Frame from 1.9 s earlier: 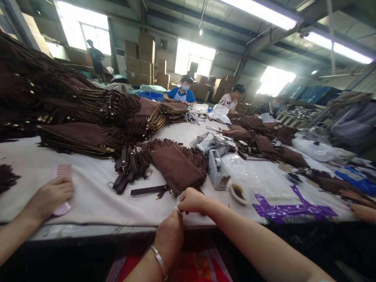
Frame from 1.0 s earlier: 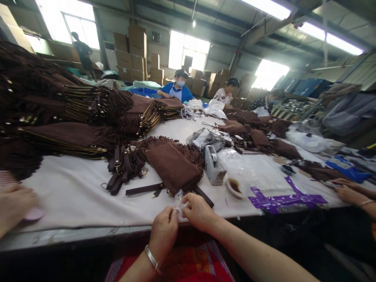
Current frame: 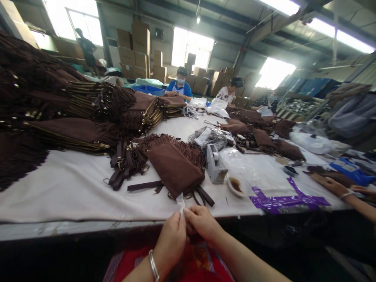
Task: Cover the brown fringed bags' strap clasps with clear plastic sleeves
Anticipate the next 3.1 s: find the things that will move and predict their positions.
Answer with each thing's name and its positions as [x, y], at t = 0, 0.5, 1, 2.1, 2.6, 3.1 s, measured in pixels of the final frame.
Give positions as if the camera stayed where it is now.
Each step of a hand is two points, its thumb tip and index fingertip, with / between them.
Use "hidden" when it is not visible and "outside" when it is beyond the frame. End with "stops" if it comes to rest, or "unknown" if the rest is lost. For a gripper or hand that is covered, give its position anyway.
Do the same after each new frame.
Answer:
long clear plastic sleeve: [182, 210] [191, 229] [192, 231] [194, 228] [184, 210] [206, 220]
left hand: [186, 215]/[188, 225] [181, 208]/[187, 217] [183, 212]/[183, 219] [184, 214]/[184, 222] [189, 213]/[190, 221] [176, 200]/[175, 194]
right hand: [185, 208]/[187, 218] [189, 207]/[190, 213] [188, 210]/[189, 216] [187, 220]/[188, 219] [191, 225]/[185, 224] [201, 209]/[200, 210]

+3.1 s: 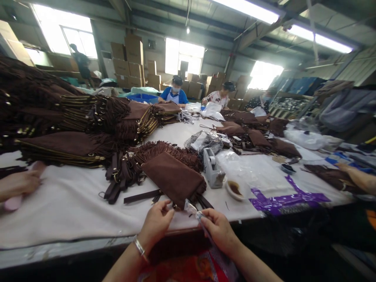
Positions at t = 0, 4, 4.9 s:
brown fringed bag: [173, 176] [184, 172] [176, 176]
long clear plastic sleeve: [206, 229] [195, 208] [195, 208]
small clear plastic sleeve: hidden [218, 222] [195, 214]
left hand: [174, 209]/[173, 203] [194, 208]/[194, 211] [192, 213]/[191, 219]
right hand: [200, 217]/[199, 219] [227, 216]/[226, 216] [197, 208]/[198, 214]

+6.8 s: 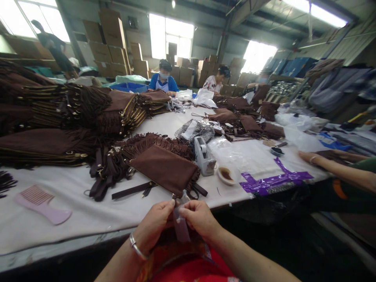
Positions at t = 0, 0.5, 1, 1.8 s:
small clear plastic sleeve: [181, 222] [171, 219] [169, 211] [166, 205]
left hand: [179, 202]/[181, 209] [171, 209]/[167, 217] [175, 196]/[173, 207] [169, 206]/[170, 211]
right hand: [180, 209]/[182, 215] [176, 205]/[180, 215] [174, 209]/[174, 214] [172, 202]/[172, 204]

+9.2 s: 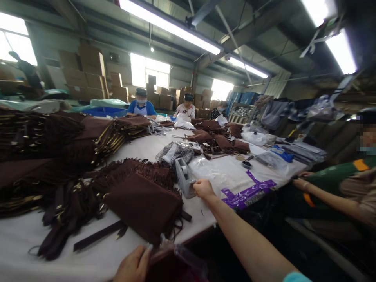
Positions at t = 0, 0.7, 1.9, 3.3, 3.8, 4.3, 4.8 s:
brown fringed bag: hidden [143, 204] [144, 206] [143, 212] [142, 215] [143, 217] [145, 217]
small clear plastic sleeve: hidden [146, 255] [147, 262] [150, 267] outside outside [157, 273]
right hand: [194, 187]/[195, 188] [149, 253]/[150, 262] [156, 263]/[145, 266] [157, 267]/[159, 281] [155, 271]/[157, 278] [153, 275]/outside [160, 278]/outside

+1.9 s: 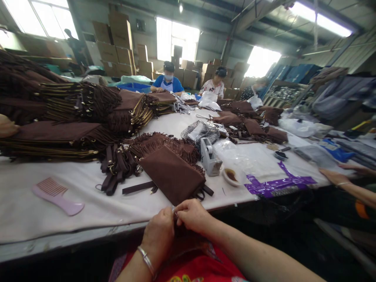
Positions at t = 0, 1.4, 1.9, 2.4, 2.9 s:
brown fringed bag: [172, 172] [172, 177] [171, 179] [171, 181] [173, 181]
small clear plastic sleeve: [175, 215] [178, 219] [182, 236] [184, 238] [182, 224]
left hand: [168, 217]/[172, 220] [177, 220]/[178, 233] [176, 218]/[176, 231] [178, 222]/[177, 230] [181, 228]/[185, 232]
right hand: [182, 217]/[173, 216] [184, 220]/[185, 231] [183, 222]/[183, 228] [181, 225]/[184, 231] [184, 228]/[186, 234]

